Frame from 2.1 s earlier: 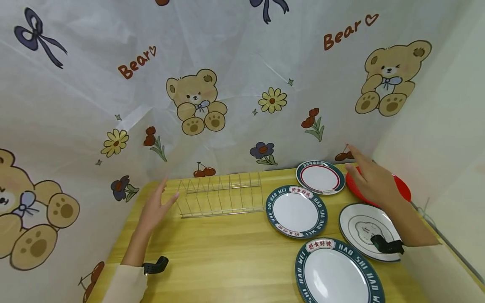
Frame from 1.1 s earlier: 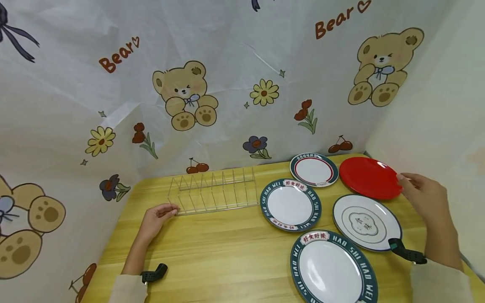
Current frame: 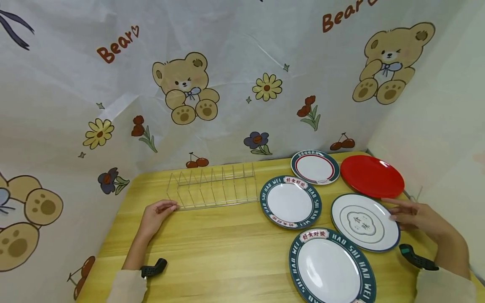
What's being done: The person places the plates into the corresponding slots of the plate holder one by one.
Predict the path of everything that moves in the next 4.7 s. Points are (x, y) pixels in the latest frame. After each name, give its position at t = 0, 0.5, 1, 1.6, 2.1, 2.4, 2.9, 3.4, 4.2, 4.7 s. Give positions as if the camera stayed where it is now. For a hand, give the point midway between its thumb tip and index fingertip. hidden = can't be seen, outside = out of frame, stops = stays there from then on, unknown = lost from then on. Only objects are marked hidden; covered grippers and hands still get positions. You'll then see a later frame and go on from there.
white plate with thin blue rim and black emblem: (365, 222) (366, 224) (371, 223) (367, 202) (353, 192) (343, 185) (330, 181) (306, 175) (244, 164) (222, 159)
right hand: (390, 211) (389, 212) (392, 210) (395, 194) (385, 179) (374, 172) (364, 167) (339, 156) (271, 140) (245, 137)

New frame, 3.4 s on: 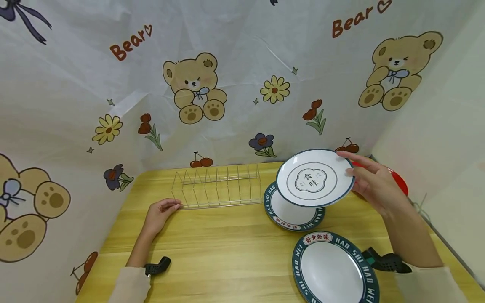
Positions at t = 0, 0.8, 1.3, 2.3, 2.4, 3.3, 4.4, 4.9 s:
white plate with thin blue rim and black emblem: (315, 178) (256, 164) (233, 158) (205, 163) (204, 164) (194, 170) (192, 180) (192, 180)
right hand: (345, 160) (278, 142) (252, 138) (216, 144) (214, 144) (197, 150) (186, 161) (188, 156)

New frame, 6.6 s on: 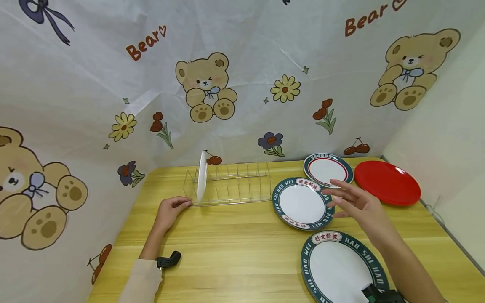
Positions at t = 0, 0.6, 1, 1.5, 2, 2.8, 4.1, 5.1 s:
white plate with teal lettered rim: (345, 271) (345, 271) (345, 271) (345, 271) (344, 273) (337, 276) (308, 229) (276, 185)
right hand: (336, 190) (373, 226) (379, 240) (369, 253) (368, 258) (364, 262) (344, 216) (307, 170)

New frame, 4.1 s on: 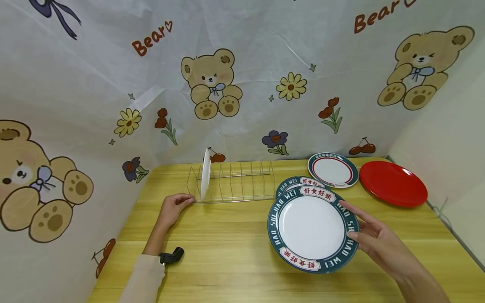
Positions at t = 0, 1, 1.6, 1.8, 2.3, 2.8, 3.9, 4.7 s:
white plate with teal lettered rim: (313, 229) (281, 183) (260, 170) (254, 169) (238, 163) (225, 165) (216, 162) (215, 171)
right hand: (349, 216) (312, 169) (282, 155) (272, 152) (251, 145) (231, 143) (215, 139) (209, 149)

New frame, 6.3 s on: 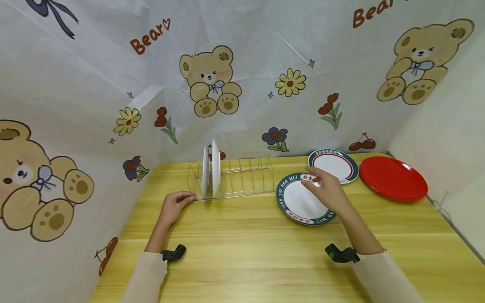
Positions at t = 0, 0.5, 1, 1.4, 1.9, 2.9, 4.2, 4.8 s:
white plate with teal lettered rim: (308, 199) (308, 199) (308, 199) (308, 198) (308, 198) (308, 200) (291, 179) (262, 169)
right hand: (307, 175) (338, 176) (336, 185) (333, 190) (332, 194) (335, 187) (324, 163) (291, 151)

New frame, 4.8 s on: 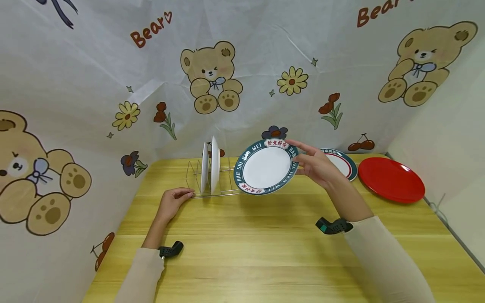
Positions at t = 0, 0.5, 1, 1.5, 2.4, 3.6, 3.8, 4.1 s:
white plate with teal lettered rim: (267, 167) (252, 160) (241, 155) (237, 155) (230, 156) (227, 165) stops
right hand: (292, 149) (271, 139) (256, 133) (246, 132) (233, 130) (223, 139) (223, 139) (230, 136)

